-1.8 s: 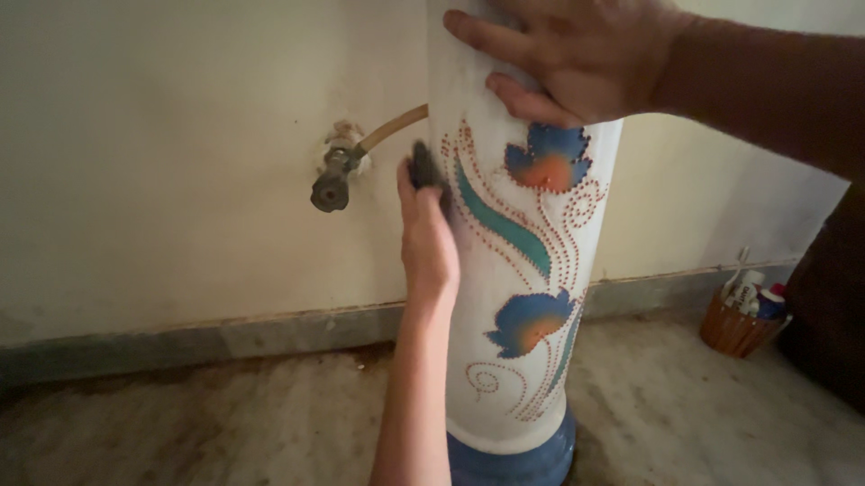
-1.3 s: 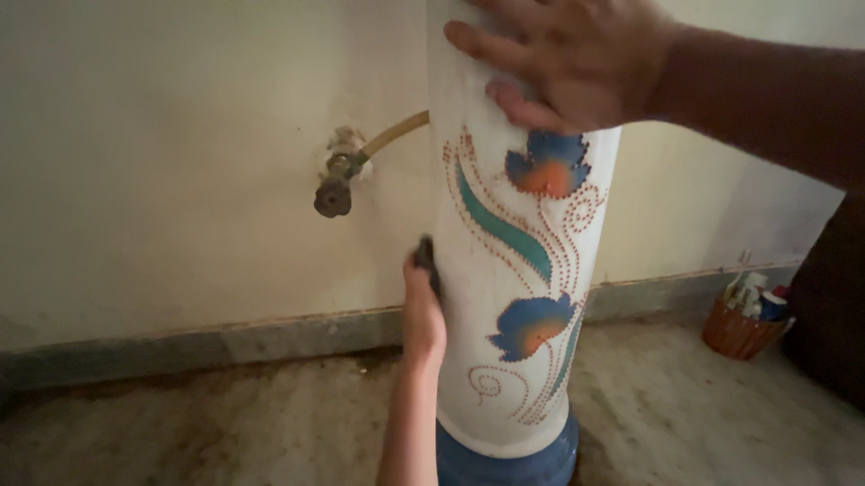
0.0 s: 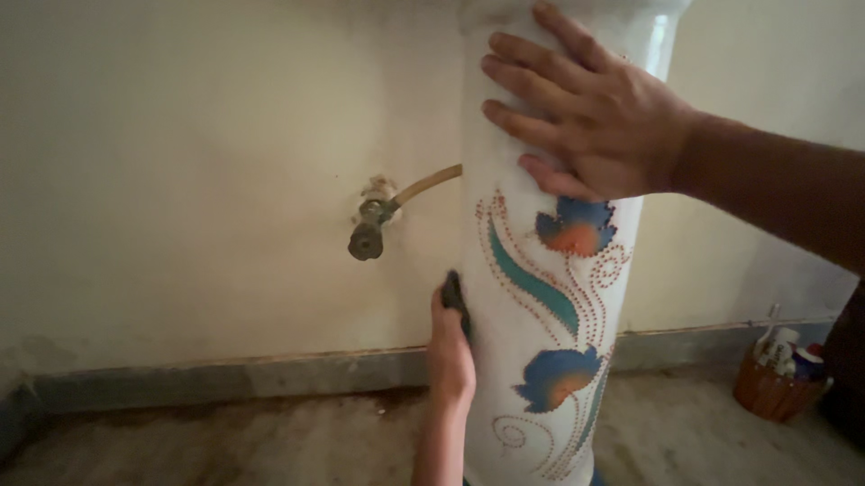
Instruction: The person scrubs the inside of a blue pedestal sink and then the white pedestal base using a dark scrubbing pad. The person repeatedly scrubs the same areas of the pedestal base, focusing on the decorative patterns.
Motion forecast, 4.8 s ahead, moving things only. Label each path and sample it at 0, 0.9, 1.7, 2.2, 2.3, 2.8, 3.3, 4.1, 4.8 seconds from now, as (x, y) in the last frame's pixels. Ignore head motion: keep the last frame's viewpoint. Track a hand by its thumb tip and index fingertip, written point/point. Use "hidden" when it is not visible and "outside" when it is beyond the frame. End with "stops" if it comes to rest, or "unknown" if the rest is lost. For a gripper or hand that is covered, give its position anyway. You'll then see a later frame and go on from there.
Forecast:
dark scrubbing pad: (456, 300) (466, 242) (483, 273) (497, 276) (499, 266) (488, 327) (516, 170) (629, 76) (580, 80)
left hand: (450, 308)/(445, 283) (474, 263)/(441, 229) (521, 307)/(455, 273) (536, 311)/(473, 267) (536, 303)/(472, 253) (516, 358)/(473, 312) (547, 244)/(442, 197) (544, 257)/(493, 188) (537, 256)/(497, 181)
right hand: (523, 158)/(495, 102) (524, 155)/(494, 94) (513, 166)/(486, 102) (508, 169)/(481, 111) (510, 169)/(483, 113) (501, 178)/(479, 109) (550, 287)/(472, 239) (655, 142)/(605, 38) (613, 140)/(551, 73)

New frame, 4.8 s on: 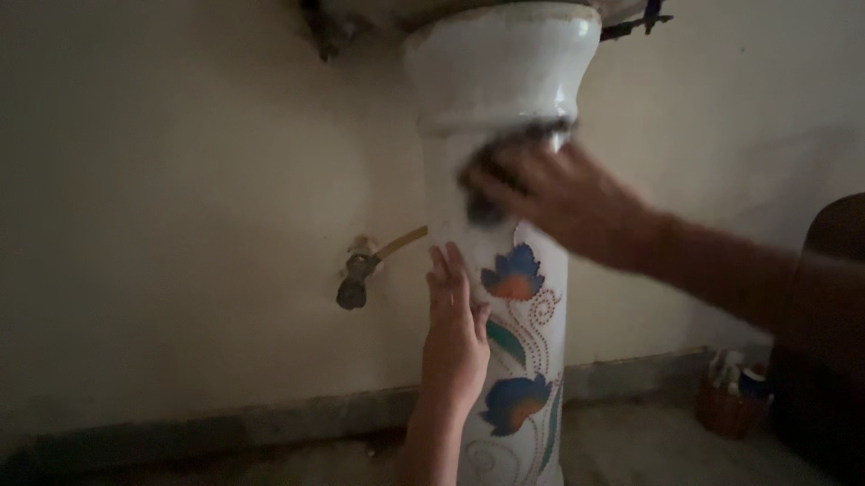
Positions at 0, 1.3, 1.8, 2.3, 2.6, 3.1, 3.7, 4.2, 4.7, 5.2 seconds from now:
dark scrubbing pad: (503, 173) (506, 201) (539, 323) (465, 141) (453, 254) (455, 133) (461, 199) (473, 77) (475, 168) (485, 131)
left hand: (486, 299)/(451, 244) (481, 313)/(452, 248) (475, 325)/(453, 256) (480, 320)/(452, 254) stops
right hand: (533, 212)/(480, 171) (519, 230)/(502, 170) (547, 350)/(518, 297) (491, 177)/(477, 119) (490, 269)/(464, 214) (472, 169)/(453, 122) (485, 216)/(445, 186) (510, 90)/(471, 31) (503, 198)/(464, 140) (522, 142)/(474, 102)

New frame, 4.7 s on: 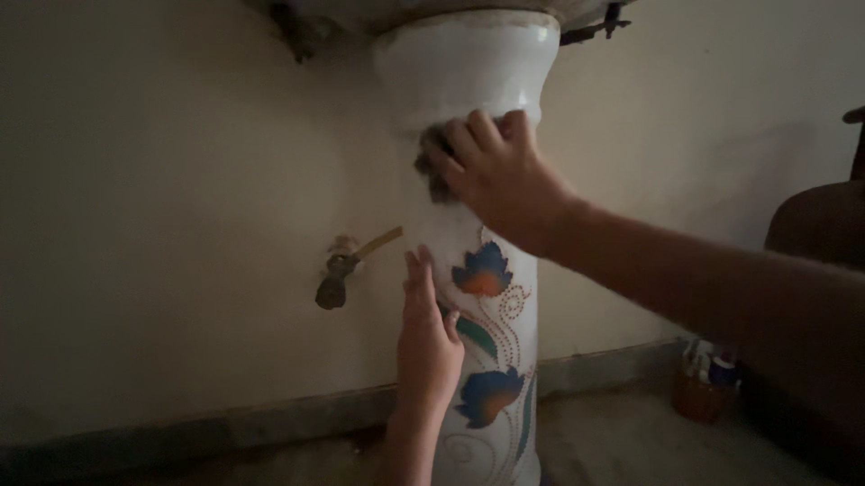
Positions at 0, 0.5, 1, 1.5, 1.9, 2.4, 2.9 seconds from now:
dark scrubbing pad: (445, 162) (453, 126) (499, 168) (537, 217) (550, 172) (539, 209) (540, 200)
left hand: (455, 306)/(419, 244) (454, 305)/(418, 243) (447, 302)/(415, 244) (520, 226)/(518, 192) (555, 162)/(582, 124) (555, 159)/(564, 114) (553, 158)/(566, 108)
right hand: (472, 191)/(432, 135) (488, 137)/(441, 99) (526, 183)/(510, 134) (557, 228)/(545, 194) (533, 169)/(544, 148) (547, 216)/(532, 216) (556, 169)/(530, 161)

